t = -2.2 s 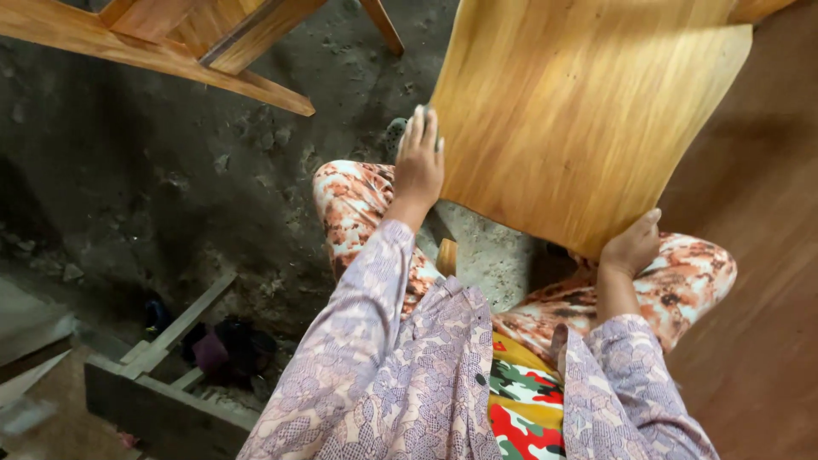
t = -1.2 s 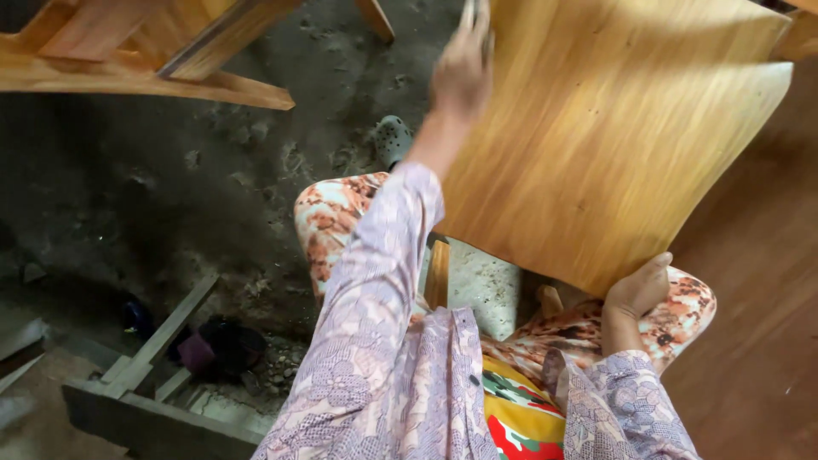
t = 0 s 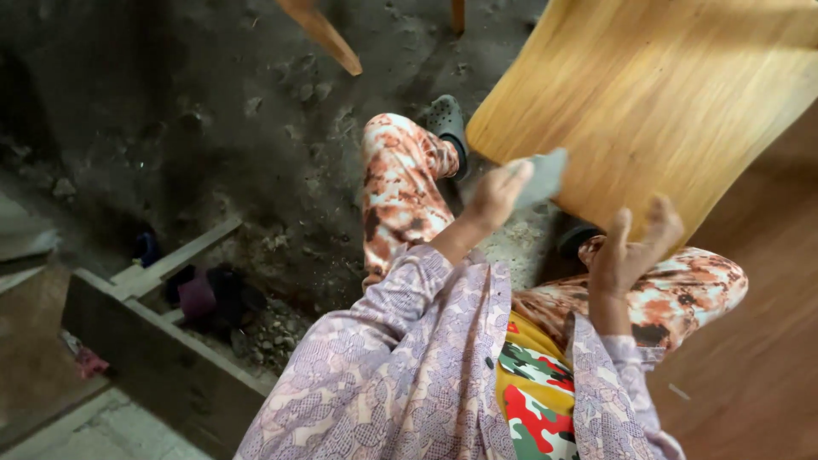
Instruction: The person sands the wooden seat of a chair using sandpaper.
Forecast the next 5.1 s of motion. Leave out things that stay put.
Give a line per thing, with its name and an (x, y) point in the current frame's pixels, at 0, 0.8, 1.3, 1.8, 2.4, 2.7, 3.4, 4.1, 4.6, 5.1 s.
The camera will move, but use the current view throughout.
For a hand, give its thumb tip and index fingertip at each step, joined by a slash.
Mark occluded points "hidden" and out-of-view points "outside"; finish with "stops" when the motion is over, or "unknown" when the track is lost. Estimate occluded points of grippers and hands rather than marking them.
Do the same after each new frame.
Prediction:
gray sandpaper piece: (541, 178) (653, 210) (618, 194) (731, 81) (746, 106) (788, 69) (788, 91) (694, 240) (658, 145) outside
left hand: (528, 166)/(536, 162) (546, 157)/(544, 148) (545, 91)/(537, 56) (548, 92)/(539, 57) (545, 94)/(539, 55) (546, 96)/(541, 56) (550, 91)/(543, 56) (544, 96)/(538, 57) stops
right hand: (629, 211)/(653, 197) (654, 211)/(663, 194) (609, 205)/(623, 180) (716, 95)/(726, 74) (736, 123)/(752, 101) (769, 89)/(791, 65) (772, 107)/(810, 80) (691, 226)/(693, 223) (644, 161)/(660, 132) (744, 18)/outside

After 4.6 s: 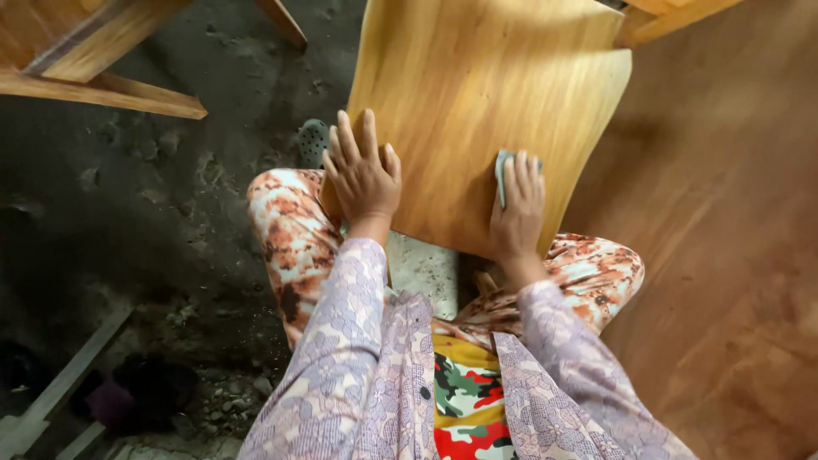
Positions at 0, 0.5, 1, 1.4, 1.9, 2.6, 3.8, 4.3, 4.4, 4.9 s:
gray sandpaper piece: (509, 171) (566, 5) (479, 139) outside outside (456, 3) (488, 186) (558, 45) (573, 32) (480, 218)
right hand: (501, 187)/(507, 160) (553, 27)/outside (473, 152)/(477, 123) outside outside (445, 21)/outside (478, 201)/(481, 171) (546, 71)/(558, 34) (555, 52)/(566, 13) (473, 239)/(474, 209)

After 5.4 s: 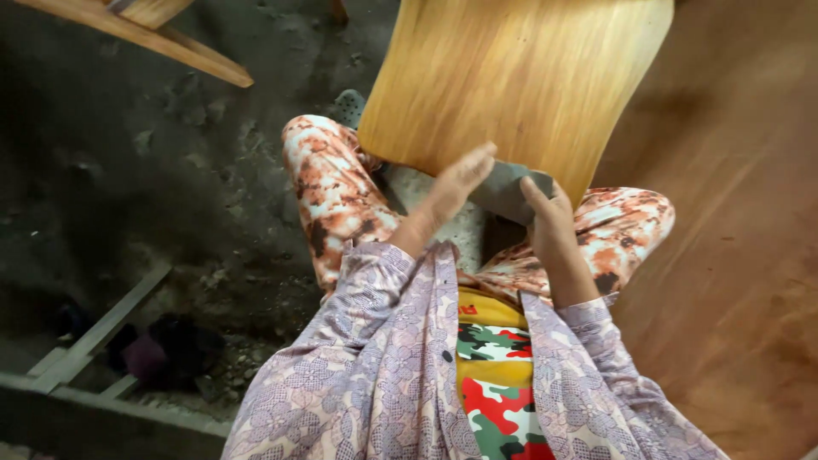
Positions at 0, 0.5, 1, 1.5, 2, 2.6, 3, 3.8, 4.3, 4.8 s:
gray sandpaper piece: (510, 190) (490, 172) (465, 167) (491, 107) (503, 115) (484, 170) (526, 54) (499, 39) (444, 147) (479, 8)
left hand: (492, 160)/(491, 139) (497, 171)/(478, 191) (463, 193)/(483, 172) (488, 143)/(507, 115) (497, 141)/(523, 116) (494, 197)/(505, 175) (538, 90)/(544, 68) (508, 69)/(515, 49) (457, 178)/(461, 155) (494, 40)/(497, 16)
right hand: (523, 180)/(525, 171) (534, 182)/(535, 174) (584, 182)/(568, 182) (591, 185)/(568, 181) (590, 170)/(597, 161) (583, 165)/(586, 162) (586, 165)/(586, 165) (589, 167)/(584, 169) stops

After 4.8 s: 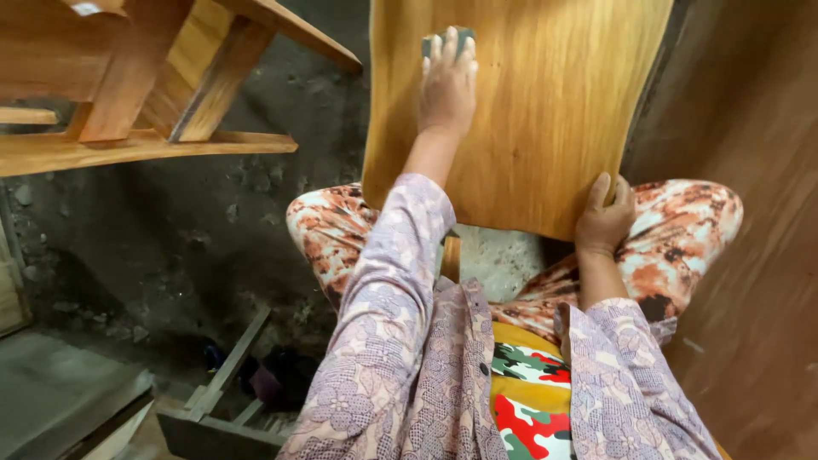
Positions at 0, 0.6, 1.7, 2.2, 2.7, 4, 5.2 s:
gray sandpaper piece: (447, 43) (419, 168) (466, 204) (494, 183) (542, 79) outside (513, 112)
left hand: (471, 69)/(470, 43) (444, 187)/(442, 164) (459, 203)/(470, 188) (489, 207)/(495, 183) (554, 110)/(566, 79) (570, 34)/outside (534, 145)/(536, 118)

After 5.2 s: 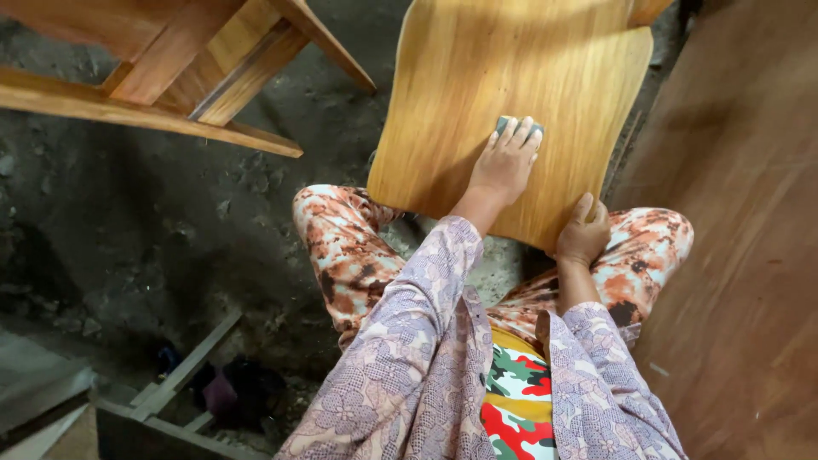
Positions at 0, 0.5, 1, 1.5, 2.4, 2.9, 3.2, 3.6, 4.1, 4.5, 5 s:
gray sandpaper piece: (518, 128) (442, 175) (464, 85) (428, 122) (386, 159) (414, 49) (429, 50) (423, 181) (477, 83) (486, 169) (556, 44)
left hand: (533, 158)/(537, 136) (459, 202)/(463, 177) (481, 111)/(482, 86) (446, 140)/(450, 119) (406, 178)/(402, 155) (426, 61)/(424, 43) (427, 56)/(426, 45) (440, 202)/(440, 177) (494, 111)/(498, 84) (497, 193)/(506, 167) (562, 72)/(572, 53)

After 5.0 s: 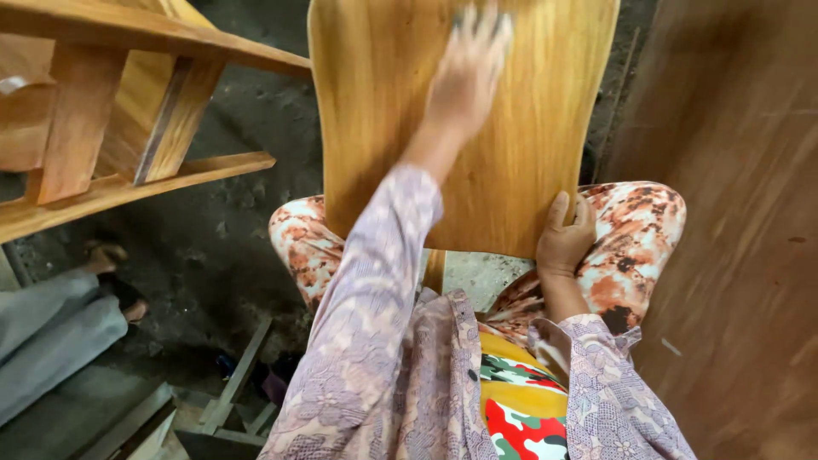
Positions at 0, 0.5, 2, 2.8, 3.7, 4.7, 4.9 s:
gray sandpaper piece: (482, 24) (486, 126) (449, 244) (471, 281) (460, 250) (517, 238) (512, 253)
left hand: (496, 59)/(505, 29) (496, 153)/(510, 117) (423, 238)/(434, 231) (452, 273)/(460, 267) (441, 260)/(451, 258) (453, 393)/(404, 299) (507, 332)/(491, 278)
right hand: (565, 196)/(564, 202) (564, 194)/(565, 198) (508, 293)/(507, 272) (482, 283)/(495, 248) (492, 294)/(501, 253) (549, 260)/(546, 264) (525, 269)/(525, 269)

